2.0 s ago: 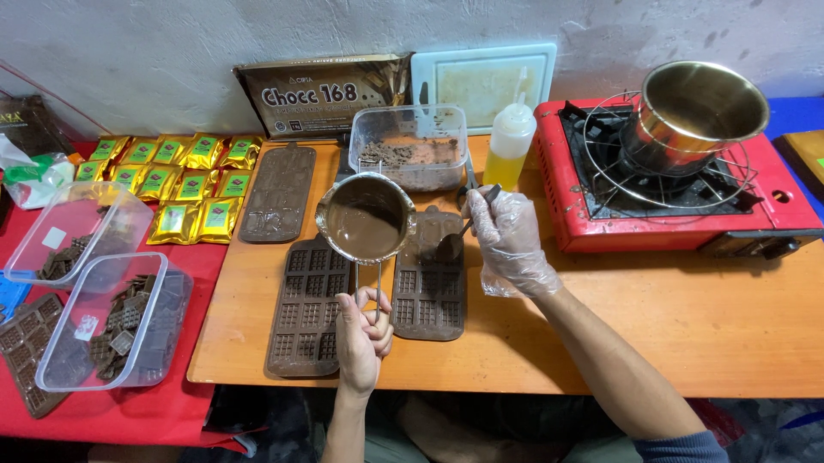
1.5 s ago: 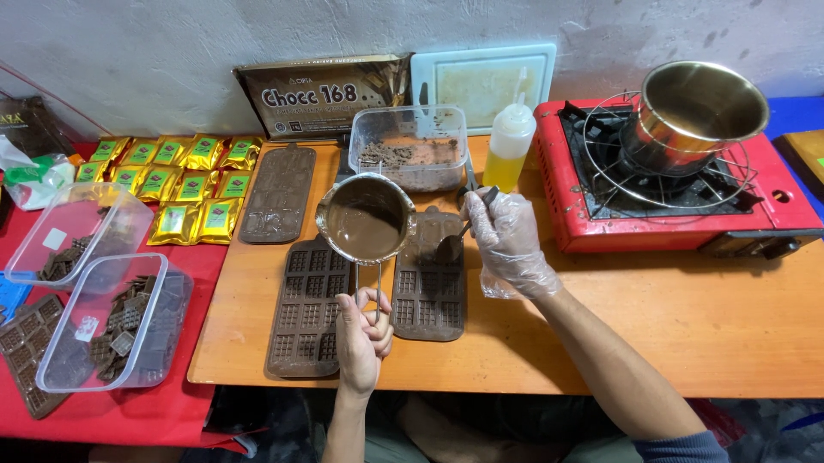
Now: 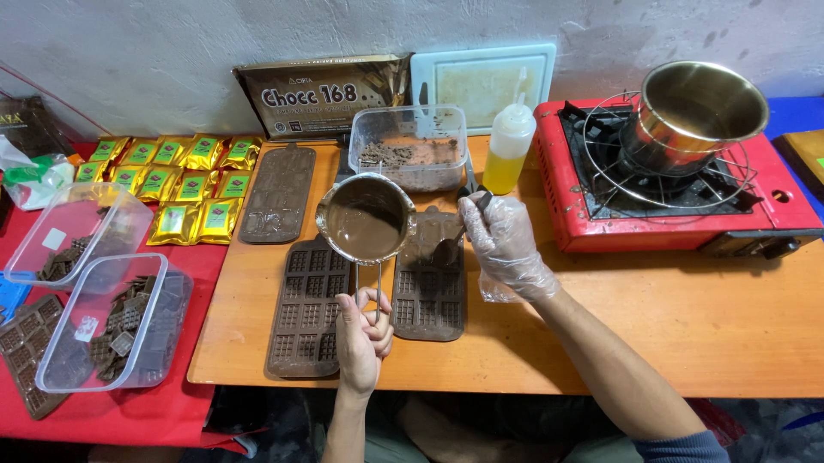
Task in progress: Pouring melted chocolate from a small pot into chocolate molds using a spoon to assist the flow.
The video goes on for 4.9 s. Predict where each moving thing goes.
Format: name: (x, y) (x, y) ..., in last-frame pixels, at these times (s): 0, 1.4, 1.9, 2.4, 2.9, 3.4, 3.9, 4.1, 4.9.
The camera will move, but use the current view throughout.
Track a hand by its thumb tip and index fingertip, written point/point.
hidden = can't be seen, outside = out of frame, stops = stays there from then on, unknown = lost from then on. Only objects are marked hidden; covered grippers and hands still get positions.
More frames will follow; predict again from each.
right hand: (463, 199)/(467, 228) (450, 213)/(448, 232) (454, 210)/(454, 230) (461, 201)/(456, 230) (467, 199)/(464, 225) (470, 196)/(464, 217) (472, 194)/(463, 214) (473, 193)/(462, 212) (479, 188)/(468, 209)

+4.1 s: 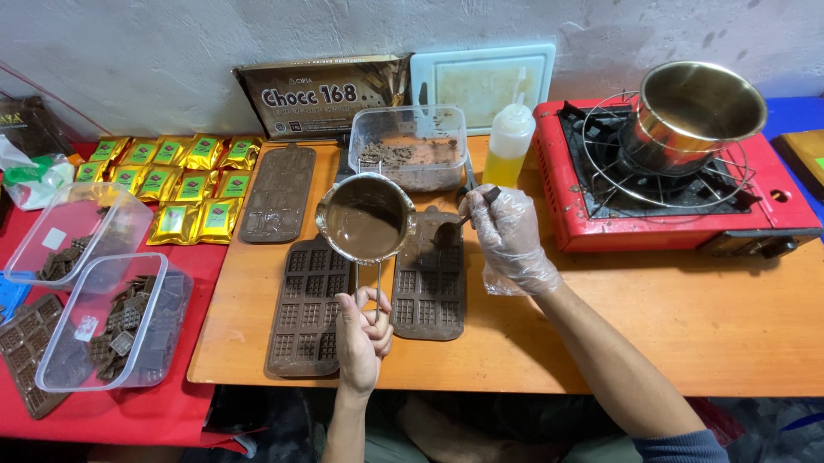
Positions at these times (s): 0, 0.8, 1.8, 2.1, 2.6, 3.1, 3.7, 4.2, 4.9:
metal spoon: (466, 219) (468, 215) (486, 192) (446, 206) (424, 231) (429, 232) (437, 234) (476, 210) (459, 216)
right hand: (472, 193)/(462, 211) (479, 188)/(468, 209) (518, 163)/(499, 180) (471, 188)/(458, 197) (438, 217)/(425, 223) (451, 202)/(440, 219) (461, 197)/(451, 217) (507, 169)/(507, 181) (484, 179)/(477, 186)

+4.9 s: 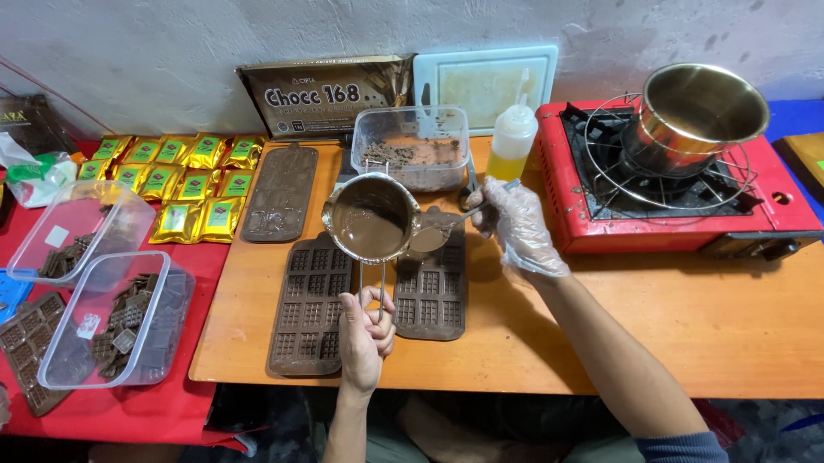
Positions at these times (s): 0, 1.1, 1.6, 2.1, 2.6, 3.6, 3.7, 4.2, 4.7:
metal spoon: (461, 216) (505, 242) (501, 243) (497, 234) (493, 236) stops
right hand: (487, 179)/(480, 187) (543, 209)/(534, 225) (544, 207)/(523, 229) (534, 195)/(514, 215) (528, 197)/(514, 215) (521, 197)/(507, 216) (521, 196)/(509, 217) (517, 197)/(505, 217) (514, 201)/(503, 216)

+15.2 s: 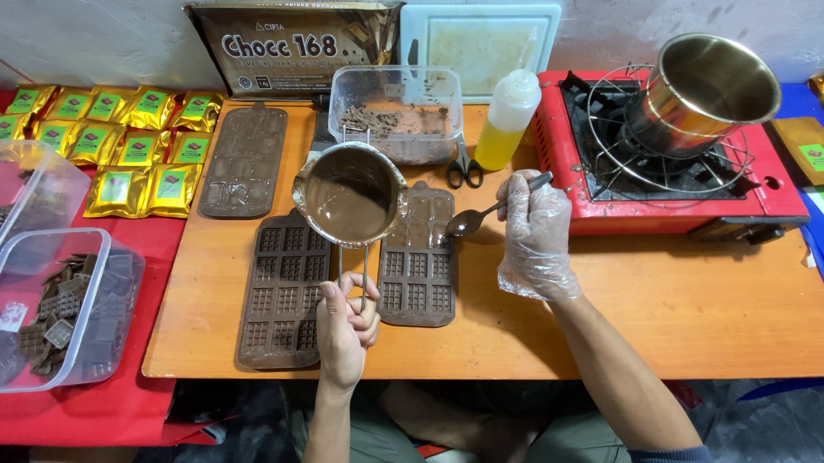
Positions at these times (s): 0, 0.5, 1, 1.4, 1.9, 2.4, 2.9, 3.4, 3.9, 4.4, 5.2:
metal spoon: (494, 207) (494, 207) (494, 208) (493, 210) (493, 210) (491, 212) (490, 213) (489, 214) (493, 212) (500, 201) (465, 188)
right hand: (518, 176)/(501, 195) (518, 177)/(500, 197) (515, 179)/(498, 198) (514, 179)/(498, 200) (513, 178)/(498, 201) (512, 180)/(496, 206) (508, 183)/(493, 208) (506, 186)/(493, 213) (513, 185)/(496, 210) (537, 166)/(517, 187) (509, 159)/(489, 171)

